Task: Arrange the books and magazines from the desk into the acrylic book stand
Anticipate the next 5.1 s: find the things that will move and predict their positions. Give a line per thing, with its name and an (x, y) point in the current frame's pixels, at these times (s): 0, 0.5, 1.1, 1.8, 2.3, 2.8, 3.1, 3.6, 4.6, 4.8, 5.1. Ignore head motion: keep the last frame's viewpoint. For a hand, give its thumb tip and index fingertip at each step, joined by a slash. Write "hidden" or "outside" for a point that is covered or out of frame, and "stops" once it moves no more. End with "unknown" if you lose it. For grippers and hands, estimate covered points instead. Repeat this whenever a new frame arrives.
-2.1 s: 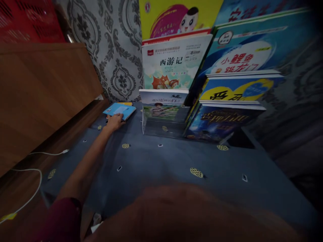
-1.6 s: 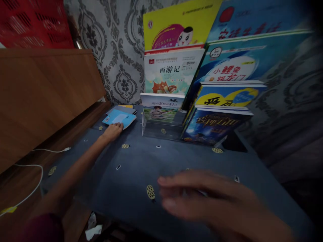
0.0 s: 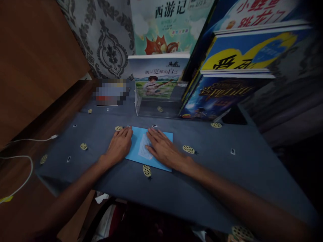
light blue book with girl on cover: (146, 147) (146, 148) (147, 148) (143, 145) (146, 150) (147, 147) (149, 146) (153, 146) (150, 146) (149, 144) (157, 140)
left hand: (128, 138)/(134, 132) (149, 144)/(152, 136) (125, 147)/(129, 140) (119, 169)/(123, 163) (119, 168)/(124, 157) (139, 173)/(146, 162) (155, 155)/(155, 145) (165, 167)/(169, 161) (149, 168)/(152, 148) (148, 159)/(148, 152) (149, 139)/(143, 146)
right hand: (146, 146)/(144, 134) (168, 146)/(164, 134) (168, 146)/(164, 133) (117, 164)/(109, 153) (127, 138)/(120, 131) (171, 137)/(161, 134) (173, 136)/(163, 132) (179, 131)/(169, 126) (181, 130)/(171, 126) (180, 132)/(169, 127) (184, 132)/(170, 129)

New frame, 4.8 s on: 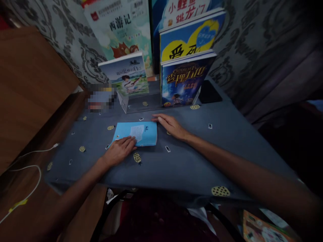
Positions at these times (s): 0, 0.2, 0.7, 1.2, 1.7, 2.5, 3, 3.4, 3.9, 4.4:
light blue book with girl on cover: (135, 134) (138, 129) (138, 138) (143, 140) (144, 140) (144, 139) (144, 140) (144, 140) (143, 140) (143, 138)
left hand: (136, 147)/(137, 142) (130, 128)/(128, 136) unknown
right hand: (156, 118)/(149, 116) (157, 117)/(150, 118) (152, 127)/(155, 129) (156, 127)/(157, 129) (155, 130)/(152, 128) (156, 129)/(153, 127) (157, 129)/(153, 128) (157, 129)/(153, 129) (158, 127)/(153, 124) (160, 124)/(152, 118)

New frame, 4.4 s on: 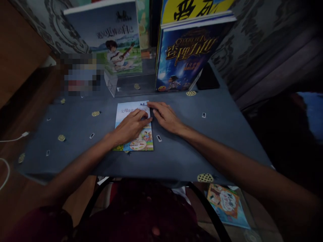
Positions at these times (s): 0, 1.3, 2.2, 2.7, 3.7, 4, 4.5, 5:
light blue book with girl on cover: (133, 126) (131, 126) (132, 126) (135, 127) (128, 124) (123, 102) (123, 98) (121, 118)
left hand: (144, 123)/(154, 122) (116, 109)/(124, 107) (121, 112)/(125, 107) (121, 112)/(124, 105) (114, 107)/(116, 110) (95, 85)/(105, 94) (108, 95)/(113, 93) (112, 93)/(120, 103)
right hand: (153, 111)/(145, 103) (114, 145)/(111, 142) (136, 147)/(132, 127) (139, 117)/(142, 102) (141, 141)/(140, 117) (135, 105)/(136, 81) (138, 108)/(137, 97) (129, 114)/(123, 122)

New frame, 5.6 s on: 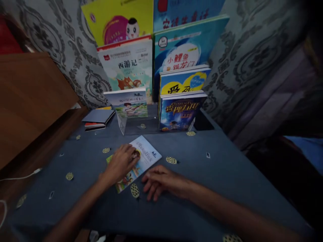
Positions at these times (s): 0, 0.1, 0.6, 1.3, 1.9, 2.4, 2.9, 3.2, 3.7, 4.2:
light blue book with girl on cover: (134, 161) (134, 159) (135, 157) (135, 158) (128, 160) (126, 162) (127, 154) (129, 153) (129, 154) (127, 157)
left hand: (138, 157)/(136, 152) (144, 166)/(141, 155) (144, 165)/(142, 165) (145, 168)/(143, 167) (132, 175)/(130, 160) (137, 196)/(137, 169) (138, 178)/(138, 163) (134, 176)/(136, 168) (133, 176)/(136, 169) (119, 152)/(118, 143)
right hand: (143, 172)/(144, 178) (150, 163)/(150, 168) (170, 145)/(164, 140) (167, 151)/(158, 145) (148, 147)/(142, 146) (143, 142)/(136, 141) (143, 139)/(138, 138) (145, 148)/(137, 147) (146, 166)/(137, 166) (138, 166)/(135, 163)

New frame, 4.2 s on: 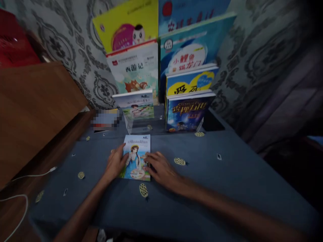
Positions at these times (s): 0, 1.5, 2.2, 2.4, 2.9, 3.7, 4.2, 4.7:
light blue book with girl on cover: (135, 157) (133, 96) (137, 105) (138, 105) stops
left hand: (127, 152)/(125, 143) (118, 98)/(119, 93) (120, 104)/(121, 101) (121, 103)/(121, 101) (121, 103)/(124, 104) (120, 96)/(123, 100) stops
right hand: (146, 166)/(142, 162) (147, 93)/(143, 91) (149, 101)/(148, 101) (151, 102)/(150, 98) (153, 98)/(151, 97) (152, 95)/(152, 95) (153, 97)/(152, 96) (153, 101)/(152, 97)

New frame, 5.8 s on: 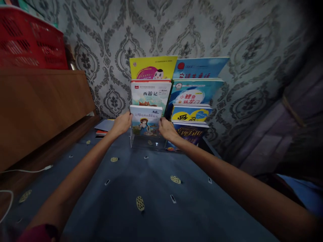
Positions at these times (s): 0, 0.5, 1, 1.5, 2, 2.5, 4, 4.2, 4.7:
thin plain grey booklet: (105, 125) (105, 125) (105, 125) (107, 127) (106, 147) (139, 178) (143, 176) stops
right hand: (160, 122)/(157, 120) (151, 147)/(147, 142) (138, 166)/(133, 161) (139, 167)/(134, 164) (140, 165)/(135, 162) (148, 171)/(141, 167) (162, 174)/(154, 164) (164, 172)/(156, 161) (167, 172)/(160, 163)

